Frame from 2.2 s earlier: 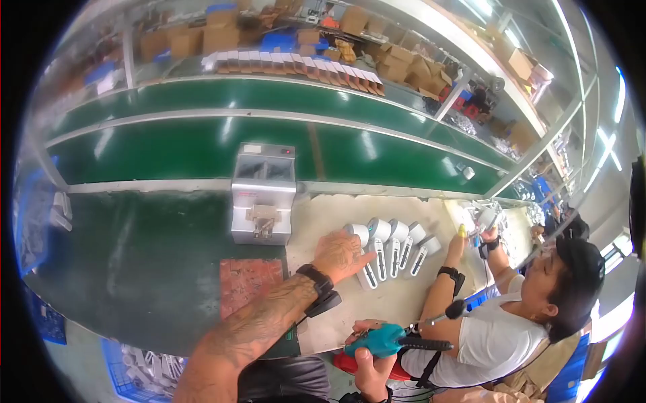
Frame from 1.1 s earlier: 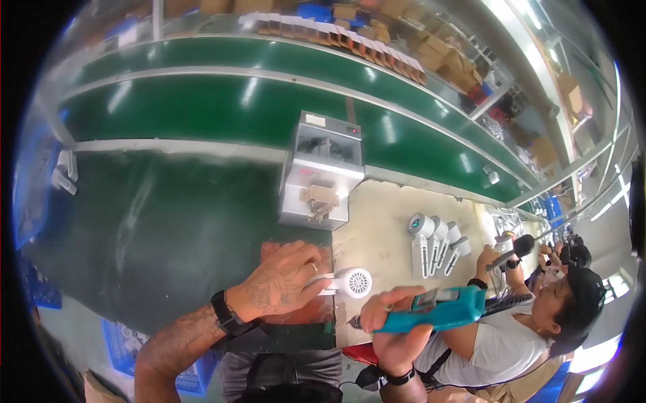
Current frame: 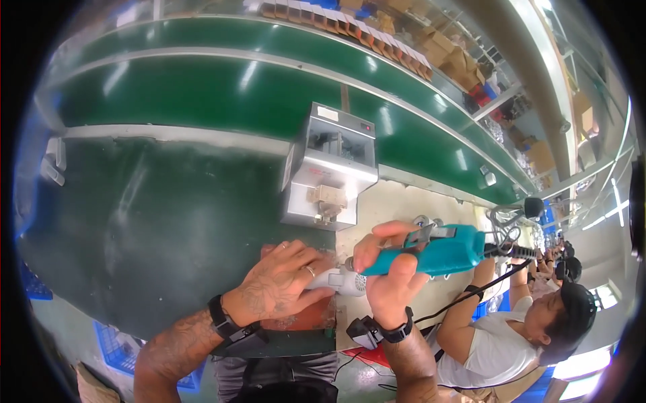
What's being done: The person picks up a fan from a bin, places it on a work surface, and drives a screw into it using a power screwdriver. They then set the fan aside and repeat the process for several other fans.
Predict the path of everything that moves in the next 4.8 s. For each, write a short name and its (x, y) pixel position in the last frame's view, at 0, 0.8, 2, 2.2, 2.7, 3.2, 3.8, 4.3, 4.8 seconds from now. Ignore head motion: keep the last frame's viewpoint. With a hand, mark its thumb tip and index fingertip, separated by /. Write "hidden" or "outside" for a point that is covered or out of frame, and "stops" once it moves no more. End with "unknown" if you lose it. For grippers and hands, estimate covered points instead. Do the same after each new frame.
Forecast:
teal power screwdriver: (429, 254) (418, 252) (438, 293) (438, 290) (412, 279) (462, 333) (394, 283) stops
white handheld fan: (333, 280) (336, 279) (337, 281) (338, 281) (347, 280) (321, 308) (129, 228) (123, 237) (121, 242)
left hand: (328, 293)/(333, 264) (327, 293)/(330, 263) (324, 285)/(331, 260) (323, 287)/(332, 263) (323, 286)/(333, 261) (272, 312)/(277, 301) (134, 273)/(105, 242) (134, 278)/(111, 256) (146, 296)/(116, 272)
right hand: (401, 262)/(375, 227) (384, 259)/(369, 249) (409, 295)/(384, 260) (404, 294)/(380, 262) (353, 280)/(353, 272) (410, 327)/(403, 300) (369, 330)/(388, 316) (338, 350)/(334, 353) (453, 258)/(456, 254)

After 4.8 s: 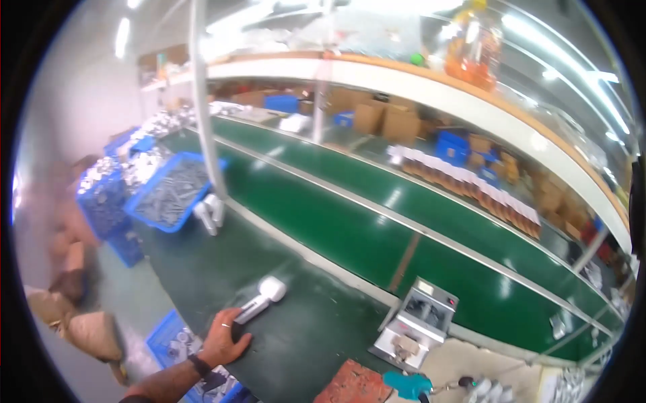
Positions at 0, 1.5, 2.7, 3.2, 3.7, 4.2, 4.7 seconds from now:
teal power screwdriver: (408, 385) (408, 385) outside outside outside outside outside
white handheld fan: (477, 393) (477, 393) (477, 393) (437, 373) (431, 383) (383, 400) outside
left hand: (246, 338)/(237, 312) (266, 333)/(257, 306) outside (446, 388)/(429, 377) (422, 400)/(420, 389) (372, 402)/(383, 393) outside/(379, 395)
right hand: outside outside/(434, 399) outside outside outside outside outside/(421, 399)

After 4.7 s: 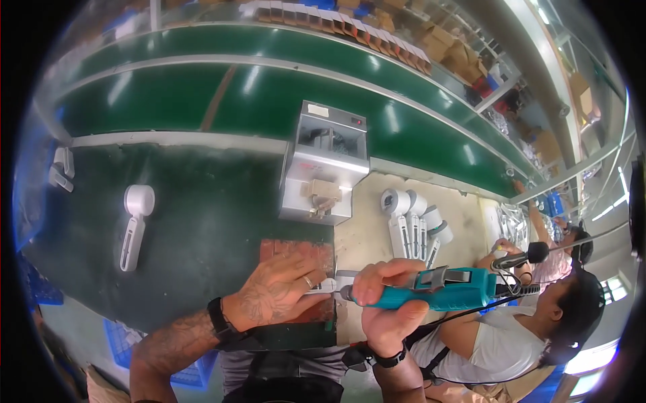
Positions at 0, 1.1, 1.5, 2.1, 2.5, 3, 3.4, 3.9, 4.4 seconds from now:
teal power screwdriver: (432, 290) (408, 284) (422, 280) (378, 164) (407, 226) (399, 240) (392, 238) (377, 171) (412, 264)
white handheld fan: (329, 284) (323, 286) (324, 281) (317, 272) (329, 272) (329, 273) (325, 272) (316, 274) (327, 272)
left hand: (323, 294)/(323, 276) (319, 297)/(314, 283) (321, 292)/(322, 271) (323, 286)/(328, 260) (322, 286)/(327, 261) (321, 287)/(325, 262) (321, 286)/(326, 259) (321, 284)/(325, 257) (317, 280)/(325, 256)
right hand: (428, 310)/(384, 266) (386, 307)/(357, 257) (410, 297)/(373, 255) (352, 167)/(338, 162) (379, 237)/(357, 212) (374, 254)/(357, 234) (365, 249)/(354, 238) (354, 169)/(343, 164) (392, 281)/(367, 242)

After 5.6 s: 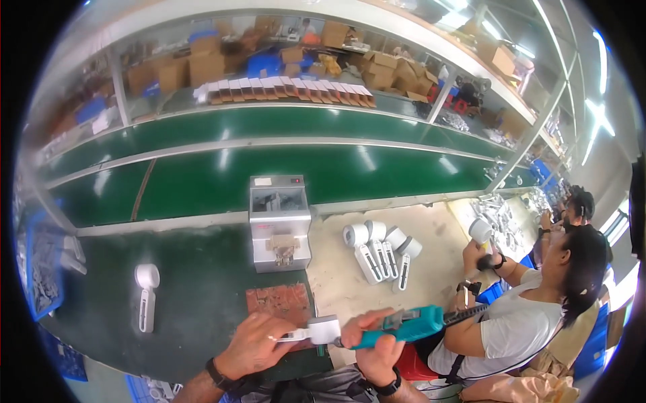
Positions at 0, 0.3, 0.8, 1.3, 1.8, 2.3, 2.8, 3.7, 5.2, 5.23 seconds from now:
teal power screwdriver: (401, 327) (382, 321) (365, 326) (364, 334) (380, 343) (389, 336) (386, 320) (304, 216) (316, 218) (312, 216)
white handheld fan: (308, 331) (197, 301) (171, 301) (160, 295) (153, 295) stops
white handheld fan: (361, 252) (361, 252) (361, 252) (361, 252) (356, 249) (352, 275) (316, 312) (294, 308) stops
left hand: (290, 344)/(292, 332) (196, 321)/(185, 310) (170, 320)/(162, 312) (168, 310)/(154, 294) (366, 252)/(346, 250) (344, 287)/(337, 276) (303, 319)/(300, 304) (300, 319)/(297, 294) stops
right hand: (381, 338)/(359, 320) (360, 332)/(353, 316) (340, 337)/(340, 319) (343, 346)/(344, 327) (358, 355)/(356, 337) (365, 346)/(361, 329) (367, 330)/(353, 309) (282, 225)/(281, 223) (295, 228)/(292, 222) (289, 224)/(287, 219)

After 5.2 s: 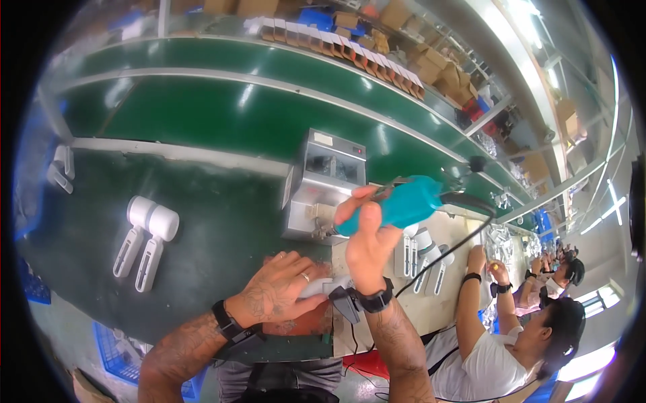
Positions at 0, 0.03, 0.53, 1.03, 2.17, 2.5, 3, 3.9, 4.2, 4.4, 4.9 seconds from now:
teal power screwdriver: (396, 207) (392, 202) (406, 243) (401, 279) (428, 348) (412, 354) (408, 368) (432, 302) (399, 207) (381, 194) (407, 258)
white handheld fan: (323, 287) (320, 286) (330, 287) (328, 288) (177, 245) (153, 236) stops
white handheld fan: (408, 249) (408, 249) (408, 249) (408, 249) (408, 249) (408, 249) (394, 236) (334, 300) (330, 285) (319, 286) (330, 286)
left hand: (321, 300)/(320, 277) (321, 299)/(321, 275) (319, 296)/(324, 271) (317, 295)/(327, 270) (173, 265)/(165, 245) (328, 265)/(325, 244) (399, 246)/(385, 237) (325, 305)/(326, 285) (324, 298)/(327, 271) stops
right hand: (374, 211)/(361, 199) (368, 204)/(356, 194) (379, 247)/(361, 232) (379, 290)/(362, 268) (417, 358)/(393, 337) (399, 368)/(378, 340) (378, 374)/(377, 353) (422, 314)/(394, 280) (380, 210)/(364, 195) (358, 194)/(347, 188) (385, 266)/(367, 241)

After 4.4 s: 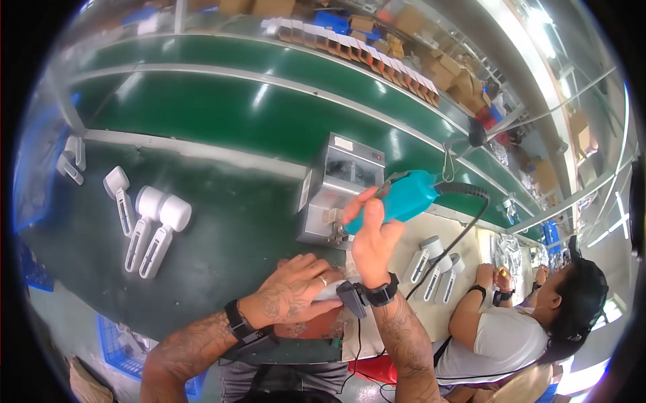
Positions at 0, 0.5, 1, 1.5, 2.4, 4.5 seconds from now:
teal power screwdriver: (398, 201) (421, 265) (411, 264) (408, 253) (427, 286) (396, 343)
left hand: (334, 303)/(340, 276) (333, 302)/(340, 273) (333, 303)/(339, 276) (333, 303)/(340, 274) (331, 298)/(342, 276) (351, 261)/(341, 221)
right hand: (375, 200)/(363, 193) (400, 273)/(382, 247) (387, 270)/(372, 255) (388, 254)/(373, 244) (408, 292)/(388, 267) (393, 365)/(385, 343)

